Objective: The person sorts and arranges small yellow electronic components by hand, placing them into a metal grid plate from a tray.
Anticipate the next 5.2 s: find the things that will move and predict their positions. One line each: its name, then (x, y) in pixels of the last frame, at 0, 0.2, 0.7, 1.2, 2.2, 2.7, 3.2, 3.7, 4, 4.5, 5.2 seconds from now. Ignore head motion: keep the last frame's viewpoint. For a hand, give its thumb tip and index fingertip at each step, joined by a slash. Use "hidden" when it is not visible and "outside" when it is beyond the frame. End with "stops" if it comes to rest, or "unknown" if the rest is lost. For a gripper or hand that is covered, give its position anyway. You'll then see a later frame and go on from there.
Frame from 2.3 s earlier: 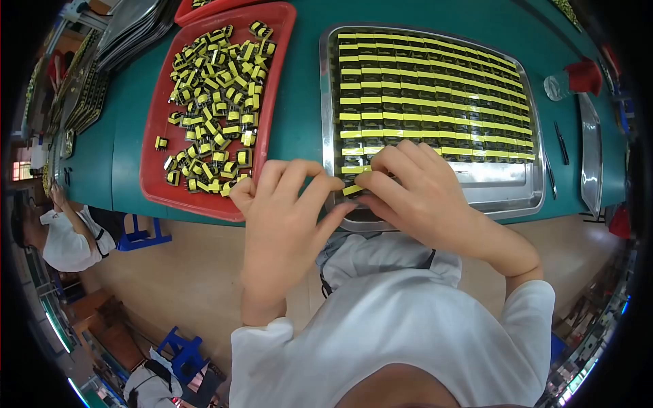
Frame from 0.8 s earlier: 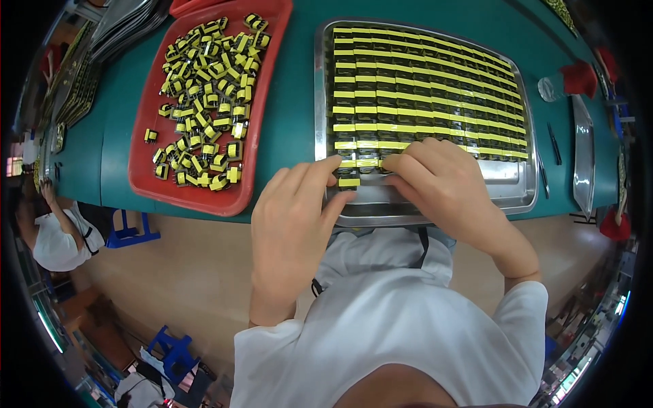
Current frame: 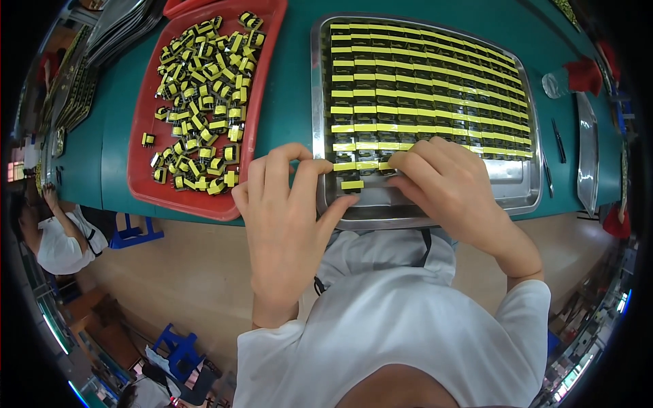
small yellow and black component: hidden hidden hidden (179, 180) (275, 214) (333, 212) (373, 186) (404, 166) (404, 166) (403, 167) (410, 165)
small yellow and black component: hidden hidden hidden hidden (293, 167) (391, 137) (434, 181) (414, 168) (406, 168) (424, 167) (430, 166)
left hand: (340, 201)/(323, 167) (343, 199)/(327, 165) (256, 185)/(235, 170) (183, 175)/(173, 168) (290, 223)/(276, 196) (362, 232)/(329, 203) (410, 191)/(409, 167) (393, 181)/(394, 163) (392, 183)/(393, 164) (397, 189)/(393, 165) (216, 140)/(208, 124)
right hand: (401, 184)/(399, 168) (401, 182)/(402, 167) (351, 139)/(338, 121) (230, 144)/(217, 143) (320, 167)/(297, 160) (414, 152)/(395, 128) (437, 195)/(440, 175) (419, 188)/(420, 166) (422, 188)/(424, 168) (425, 187)/(428, 164) (242, 140)/(237, 129)

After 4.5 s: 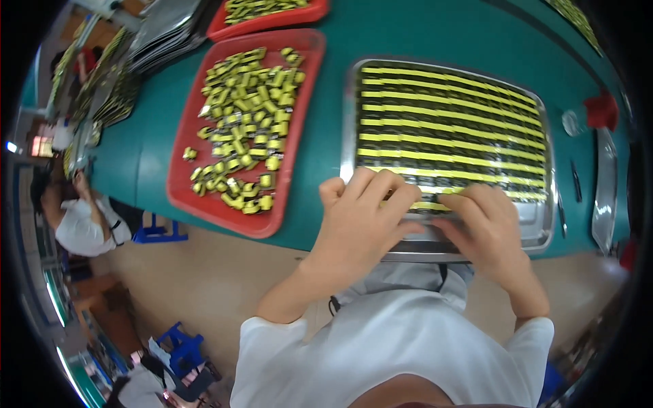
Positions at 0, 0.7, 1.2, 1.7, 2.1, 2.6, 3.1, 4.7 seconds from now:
small yellow and black component: hidden (248, 158) (348, 191) (468, 232) (463, 224) (457, 216) (451, 208) (459, 204)
small yellow and black component: hidden hidden (440, 179) (496, 223) (484, 221) (473, 215) (461, 209) (474, 205)
left hand: (414, 226)/(412, 203) (255, 164)/(249, 149) (263, 160)/(240, 154) (457, 249)/(468, 227) (454, 222)/(473, 215) (440, 218)/(463, 203) (440, 219)/(450, 203) (255, 162)/(254, 148)
right hand: (440, 225)/(443, 204) (279, 166)/(275, 156) (437, 167)/(436, 168) (491, 236)/(496, 216) (478, 234)/(490, 221) (458, 228)/(465, 211) (463, 224)/(470, 211) (280, 146)/(277, 140)

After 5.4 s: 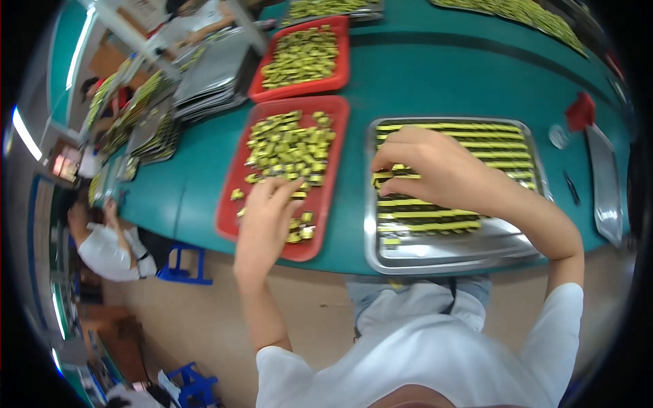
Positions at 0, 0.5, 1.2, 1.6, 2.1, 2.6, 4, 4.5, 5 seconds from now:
small yellow and black component: (406, 217) (493, 229) (473, 223) (476, 221) (479, 222) hidden hidden hidden hidden
small yellow and black component: (382, 181) (505, 224) (482, 223) (485, 221) (492, 221) hidden hidden hidden hidden
small yellow and black component: (238, 195) (238, 195) (238, 195) (238, 195) (238, 195) (233, 194) (292, 202) (513, 227) (505, 223)
small yellow and black component: hidden hidden hidden hidden hidden hidden (365, 181) (525, 232) (498, 221)
left hand: (298, 206)/(301, 184) (477, 240)/(486, 225) (461, 236)/(466, 221) (464, 239)/(467, 209) (258, 209)/(255, 200) (239, 192)/(230, 186) (289, 210)/(283, 181) (501, 235)/(511, 221) (486, 230)/(495, 217)
right hand: (386, 191)/(382, 170) (503, 235)/(505, 219) (483, 237)/(487, 224) (487, 236)/(491, 220) (383, 196)/(383, 186) (298, 193)/(284, 184) (372, 190)/(360, 175) (522, 239)/(527, 228) (501, 237)/(503, 220)

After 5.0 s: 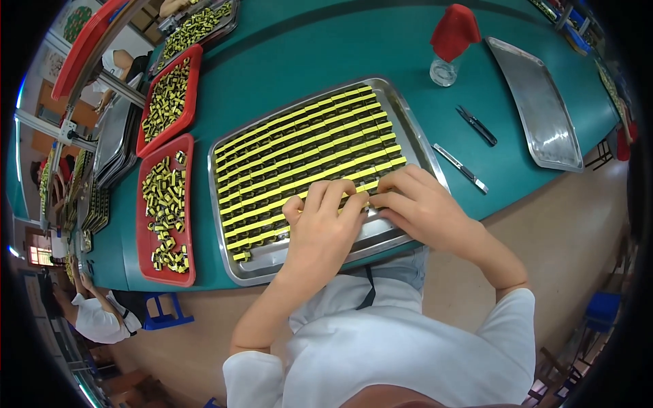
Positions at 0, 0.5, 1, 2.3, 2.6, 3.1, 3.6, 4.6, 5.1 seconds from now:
small yellow and black component: hidden hidden hidden (127, 243) (148, 243) (397, 202) (396, 193) (390, 194) (390, 193)
small yellow and black component: hidden hidden hidden hidden (214, 235) (423, 186) (410, 190) (403, 190) (405, 188)
left hand: (360, 217)/(362, 200) (360, 218)/(358, 196) (211, 236)/(199, 224) (135, 244)/(129, 230) (166, 250)/(148, 226) (393, 214)/(396, 195) (392, 205)/(391, 190) (389, 211)/(383, 191) (383, 214)/(368, 183)
right hand: (385, 218)/(375, 201) (389, 213)/(383, 196) (342, 212)/(329, 201) (192, 230)/(182, 229) (223, 250)/(197, 232) (425, 197)/(423, 175) (412, 201)/(415, 186) (416, 201)/(416, 188) (420, 192)/(421, 179)

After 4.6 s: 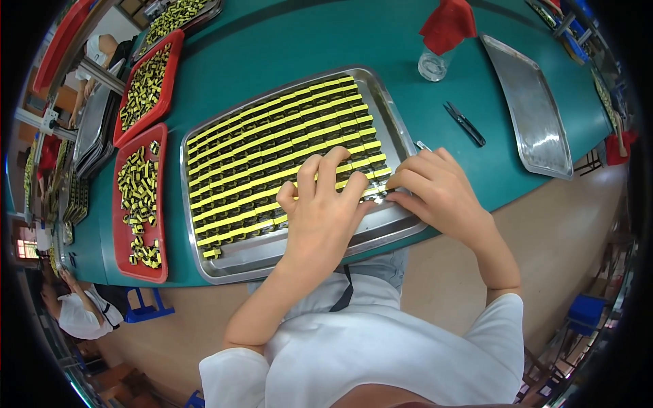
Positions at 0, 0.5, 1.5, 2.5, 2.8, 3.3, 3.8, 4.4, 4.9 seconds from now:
small yellow and black component: hidden hidden (140, 257) (222, 265) (220, 265) (226, 263) (198, 263) (200, 258) (212, 262)
small yellow and black component: hidden hidden (158, 222) (266, 258) (256, 256) (241, 250) (241, 250) (241, 250) hidden
left hand: (366, 208)/(360, 188) (360, 212)/(345, 179) (145, 257)/(137, 247) (238, 277)/(221, 262) (233, 277)/(217, 262) (234, 273)/(223, 266) (206, 274)/(194, 267) (203, 266)/(194, 258) (215, 267)/(205, 258)
right hand: (396, 200)/(396, 186) (400, 191)/(402, 178) (164, 220)/(151, 223) (277, 270)/(258, 257) (269, 264)/(245, 252) (258, 258)/(231, 246) (255, 257)/(233, 245) (254, 261)/(232, 247) (239, 276)/(203, 251)

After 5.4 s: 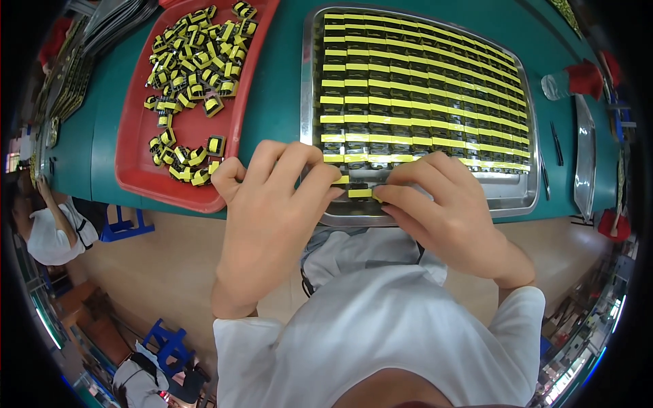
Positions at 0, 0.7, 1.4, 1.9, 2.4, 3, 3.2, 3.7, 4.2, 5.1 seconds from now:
small yellow and black component: hidden hidden hidden hidden hidden hidden hidden hidden (117, 134) (404, 198)
small yellow and black component: hidden hidden hidden hidden hidden hidden hidden hidden (218, 106) (435, 196)
left hand: (330, 198)/(327, 181) (338, 204)/(342, 189) (346, 205)/(345, 187) (349, 205)/(345, 185) (354, 203)/(354, 187) (245, 166)/(224, 141) (126, 149)/(119, 140) (166, 143)/(157, 145) (122, 120)/(123, 131) (402, 215)/(412, 184)
right hand: (401, 212)/(388, 193) (396, 210)/(383, 188) (398, 205)/(393, 185) (399, 205)/(399, 188) (400, 205)/(401, 185) (370, 179)/(357, 158) (247, 126)/(222, 120) (188, 135)/(179, 122) (229, 122)/(221, 111) (432, 212)/(432, 199)

